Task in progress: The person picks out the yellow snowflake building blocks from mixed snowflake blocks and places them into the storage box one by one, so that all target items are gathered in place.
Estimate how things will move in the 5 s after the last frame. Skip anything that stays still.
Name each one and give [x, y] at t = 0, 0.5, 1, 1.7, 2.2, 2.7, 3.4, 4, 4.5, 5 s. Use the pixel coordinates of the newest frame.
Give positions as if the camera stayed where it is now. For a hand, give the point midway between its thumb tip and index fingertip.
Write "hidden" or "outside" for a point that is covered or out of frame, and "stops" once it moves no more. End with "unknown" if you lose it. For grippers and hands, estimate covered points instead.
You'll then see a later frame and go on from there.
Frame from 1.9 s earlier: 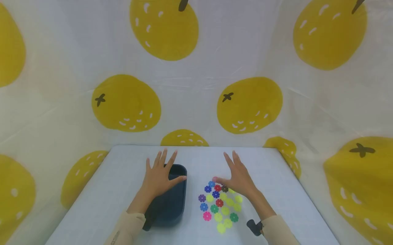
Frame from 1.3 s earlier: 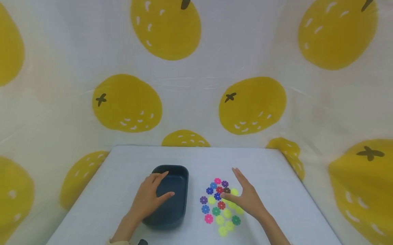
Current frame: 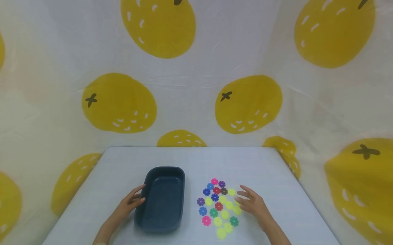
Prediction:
yellow snowflake block: [232, 192] [232, 192] [232, 192] [232, 192] [232, 192] [233, 192] [228, 184] [213, 181] [200, 176] [184, 173]
right hand: [238, 193] [236, 192] [236, 193] [233, 195] [232, 195] [234, 196] [228, 186] [214, 182] [199, 177] [183, 175]

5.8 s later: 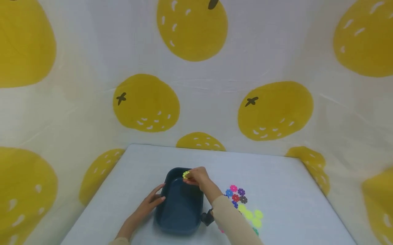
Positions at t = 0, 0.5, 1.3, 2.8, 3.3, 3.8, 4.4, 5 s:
yellow snowflake block: [186, 175] [180, 176] [177, 181] stops
right hand: [184, 176] [179, 178] [178, 183] [179, 182] [180, 181] [197, 180] [228, 186] [255, 200]

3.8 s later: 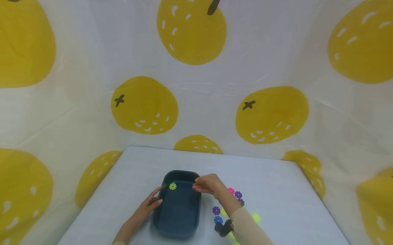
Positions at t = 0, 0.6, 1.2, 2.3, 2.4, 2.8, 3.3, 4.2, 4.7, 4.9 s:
yellow snowflake block: [256, 218] [256, 218] [256, 218] [256, 218] [256, 218] [256, 218] [258, 218] [257, 213] [248, 205] [243, 202]
right hand: [195, 182] [226, 189] [252, 203] [258, 219] [257, 218] [257, 220] [258, 221] [255, 216] [246, 208] [242, 204]

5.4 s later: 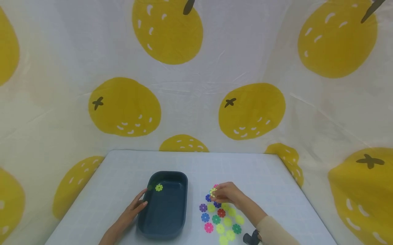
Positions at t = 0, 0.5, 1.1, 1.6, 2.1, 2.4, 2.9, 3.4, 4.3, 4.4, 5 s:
yellow snowflake block: [213, 192] [199, 190] [185, 185] [177, 181] [171, 180] [164, 180] [158, 183] [160, 189] [157, 195] stops
right hand: [211, 194] [196, 192] [182, 187] [174, 182] [169, 181] [162, 182] [156, 185] [158, 190] [160, 195] stops

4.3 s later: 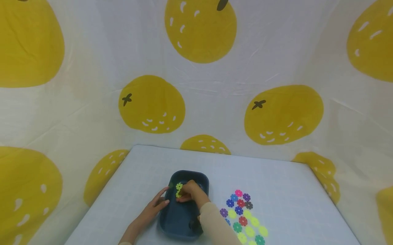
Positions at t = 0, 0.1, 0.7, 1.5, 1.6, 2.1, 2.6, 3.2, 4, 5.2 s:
yellow snowflake block: [232, 214] [232, 214] [232, 214] [232, 214] [232, 214] [232, 214] [232, 214] [232, 214] [234, 215] [233, 201]
right hand: [180, 195] [180, 195] [183, 193] [209, 182] [218, 183] [236, 204] [233, 216] [231, 216] [233, 217] [232, 203]

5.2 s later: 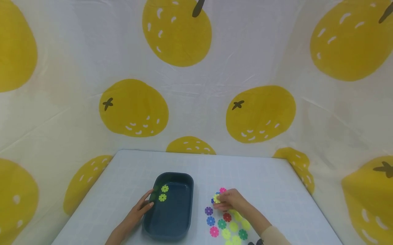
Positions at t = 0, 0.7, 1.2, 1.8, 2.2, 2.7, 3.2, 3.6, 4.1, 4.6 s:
yellow snowflake block: [217, 199] [207, 191] [192, 189] [176, 184] [172, 184] [168, 188] [164, 195] [163, 203] [159, 207] [159, 207]
right hand: [216, 201] [206, 192] [190, 190] [174, 186] [169, 186] [166, 190] [162, 197] [163, 204] [163, 206] [165, 199]

